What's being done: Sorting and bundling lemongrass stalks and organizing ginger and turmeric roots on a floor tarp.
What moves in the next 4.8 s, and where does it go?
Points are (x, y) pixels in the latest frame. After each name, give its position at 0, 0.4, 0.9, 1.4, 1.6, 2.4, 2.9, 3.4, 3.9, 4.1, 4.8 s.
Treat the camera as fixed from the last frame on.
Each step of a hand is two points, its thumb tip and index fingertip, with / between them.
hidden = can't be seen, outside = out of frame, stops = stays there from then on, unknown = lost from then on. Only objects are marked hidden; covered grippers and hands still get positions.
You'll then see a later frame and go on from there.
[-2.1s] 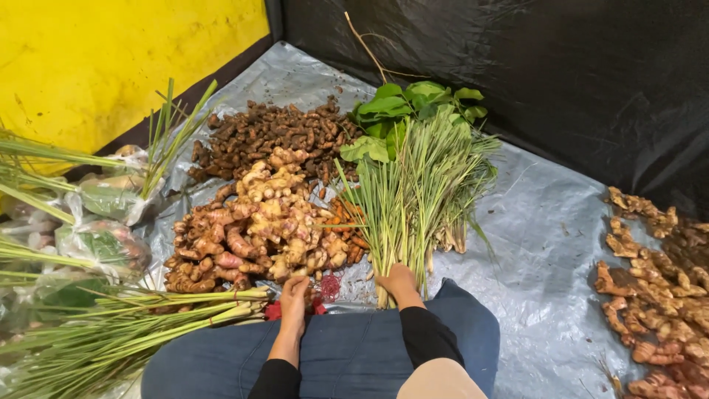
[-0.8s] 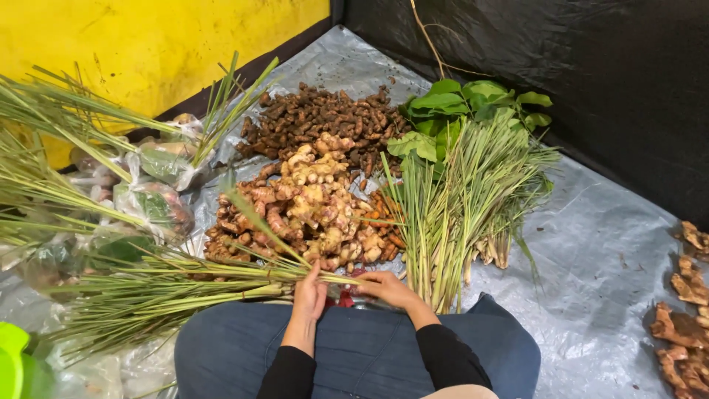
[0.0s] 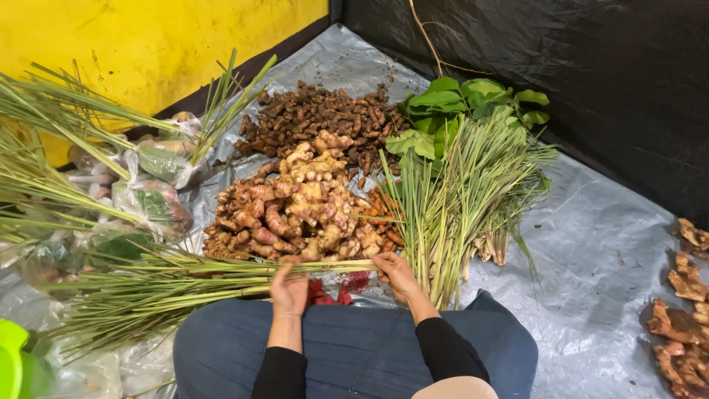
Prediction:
bunch of lemongrass stalks: (277, 267) (273, 270) (296, 251) (288, 267) (289, 276) (316, 253) (344, 279) (334, 277) (327, 285) (331, 285) (279, 289)
left hand: (287, 261)/(287, 259) (274, 256)/(277, 254) (267, 258)/(220, 269) (366, 279)/(349, 243) (358, 277)/(352, 266) (354, 233)/(348, 231) (379, 234)/(374, 232) (388, 234)/(390, 232) (407, 263)/(389, 260) (405, 259)/(389, 262) (294, 307)/(288, 282)
right hand: (372, 257)/(373, 257) (369, 261)/(370, 258) (377, 253)/(379, 252) (368, 260)/(368, 258) (381, 253)/(372, 258) (408, 251)/(408, 247) (390, 248)/(391, 239) (376, 254)/(387, 251) (415, 239)/(419, 228) (411, 240)/(414, 236) (368, 251)/(370, 255)

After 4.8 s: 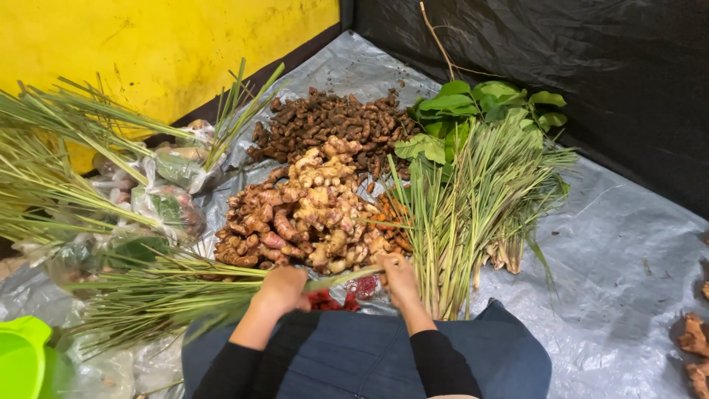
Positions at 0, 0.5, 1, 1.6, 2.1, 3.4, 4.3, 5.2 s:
bunch of lemongrass stalks: (290, 292) (286, 322) (274, 324) (276, 325) (277, 324) (274, 324) (275, 323) (275, 316)
left hand: (305, 310)/(299, 285) (358, 290)/(352, 278) (353, 278)/(341, 276) (356, 280)/(344, 280) (355, 282)/(345, 282) (354, 283)/(342, 286) (354, 283)/(343, 284) (347, 269)/(340, 254)
right hand: (379, 255)/(381, 259) (381, 257)/(370, 268) (371, 289)/(376, 289) (375, 279)/(387, 272) (381, 263)/(388, 258) (382, 260)/(386, 251) (383, 263)/(393, 251) (353, 286)/(353, 295)

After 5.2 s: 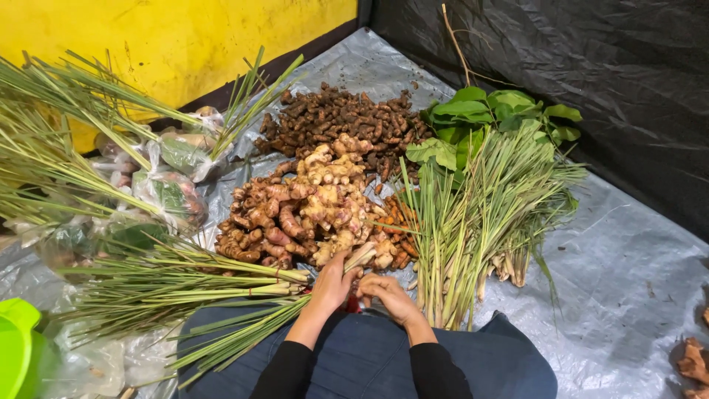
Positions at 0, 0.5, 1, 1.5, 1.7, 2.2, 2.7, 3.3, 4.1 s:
bunch of lemongrass stalks: (282, 313) (287, 321) (287, 304) (280, 308) (283, 299) (258, 273) (214, 265) (206, 276) (222, 279)
left hand: (357, 270)/(350, 254) (355, 260)/(346, 251) (364, 283)/(364, 274) (371, 291)/(366, 283) (358, 289)/(355, 283) (332, 264)/(332, 256) (236, 257)/(217, 260) (241, 269)/(211, 282) (310, 256)/(299, 245)
right hand: (362, 287)/(361, 296) (386, 274)/(384, 248) (386, 260)/(381, 252) (370, 272)/(367, 273) (383, 268)/(381, 269) (373, 272)/(365, 269) (353, 282)/(345, 275) (308, 266)/(316, 261) (444, 275)/(445, 275)

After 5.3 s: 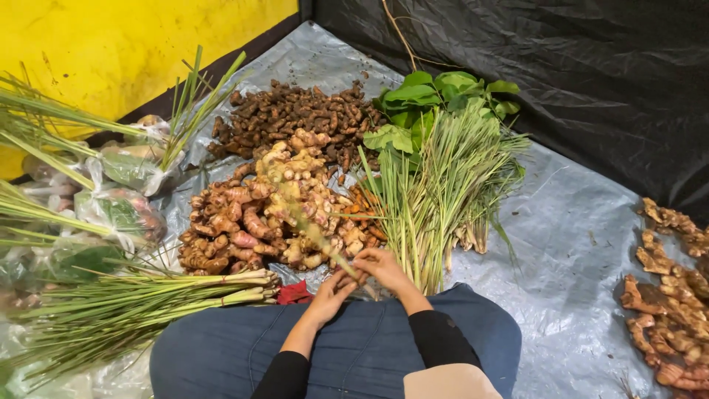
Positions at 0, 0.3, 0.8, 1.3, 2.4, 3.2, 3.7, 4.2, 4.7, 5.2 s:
bunch of lemongrass stalks: (310, 231) (263, 241) (322, 204) (337, 218) (325, 210) (326, 223) (270, 225) (225, 238) (229, 251) (226, 299)
left hand: (355, 287)/(354, 267) (340, 270)/(345, 268) (316, 261)/(336, 264) (326, 265)/(336, 262) (329, 270)/(330, 259) (323, 273)/(329, 261) (305, 269)/(314, 276) (294, 267)/(312, 268) (306, 270)/(310, 289) (341, 283)/(322, 260)
right hand: (354, 261)/(352, 258) (366, 259)/(366, 255) (394, 269)/(403, 267) (342, 270)/(343, 262) (388, 257)/(392, 257) (329, 277)/(329, 272) (322, 281)/(319, 281) (324, 274)/(304, 283) (334, 268)/(326, 265) (330, 274)/(324, 271)

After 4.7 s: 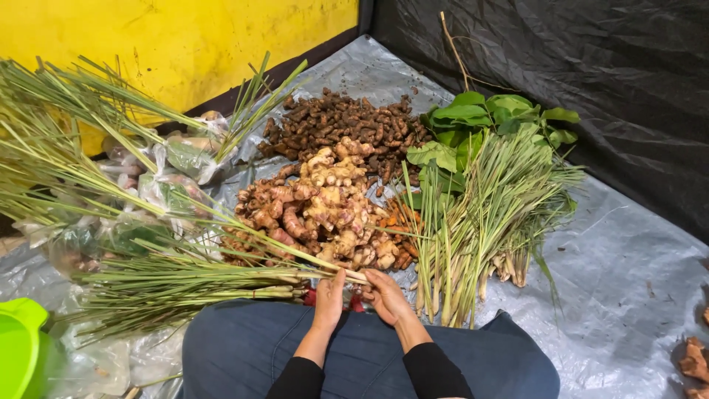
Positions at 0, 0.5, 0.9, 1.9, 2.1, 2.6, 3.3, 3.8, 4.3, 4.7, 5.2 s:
bunch of lemongrass stalks: (271, 246) (264, 291) (261, 298) (263, 297) (262, 297) (264, 297) (266, 317) (265, 307) stops
left hand: (341, 273)/(343, 292) (374, 290)/(358, 265) (357, 282)/(344, 282) (359, 287)/(344, 286) (360, 288)/(347, 284) (328, 284)/(324, 290) (329, 279)/(330, 278) (355, 285)/(336, 275) (355, 288)/(342, 278) stops
right hand: (368, 275)/(360, 271) (364, 280)/(357, 277) (355, 286)/(354, 273) (377, 273)/(376, 277) (365, 274)/(358, 272) (366, 274)/(363, 266) (381, 281)/(382, 278) (373, 284)/(373, 284) (374, 273)/(379, 266) (383, 264)/(387, 255) (360, 278)/(371, 266)

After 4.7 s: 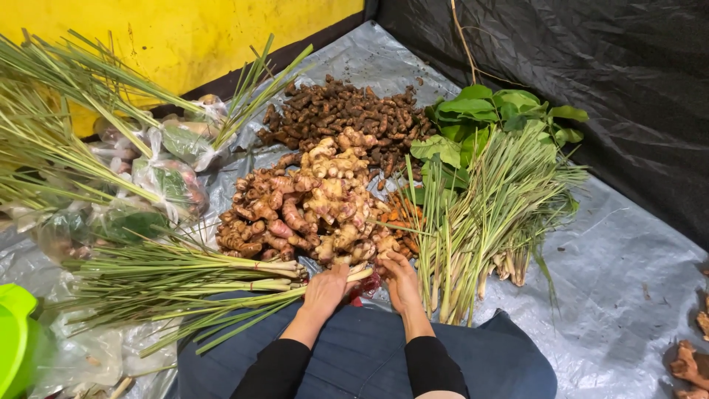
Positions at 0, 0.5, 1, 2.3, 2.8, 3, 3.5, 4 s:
bunch of lemongrass stalks: (268, 304) (268, 303) (275, 302) (272, 298) (272, 291) (267, 287) (265, 290) (262, 266)
left hand: (352, 285)/(342, 276) (353, 285)/(344, 278) (356, 286)/(350, 276) (353, 271)/(347, 265) (351, 286)/(354, 278) (348, 282)/(345, 276) (359, 291)/(357, 280) (351, 277)/(350, 273)
right hand: (384, 261)/(389, 252) (360, 274)/(373, 262) (348, 288)/(358, 264) (380, 262)/(373, 256) (363, 270)/(369, 261) (364, 272)/(366, 269) (361, 269)/(360, 272) (371, 263)/(369, 265)

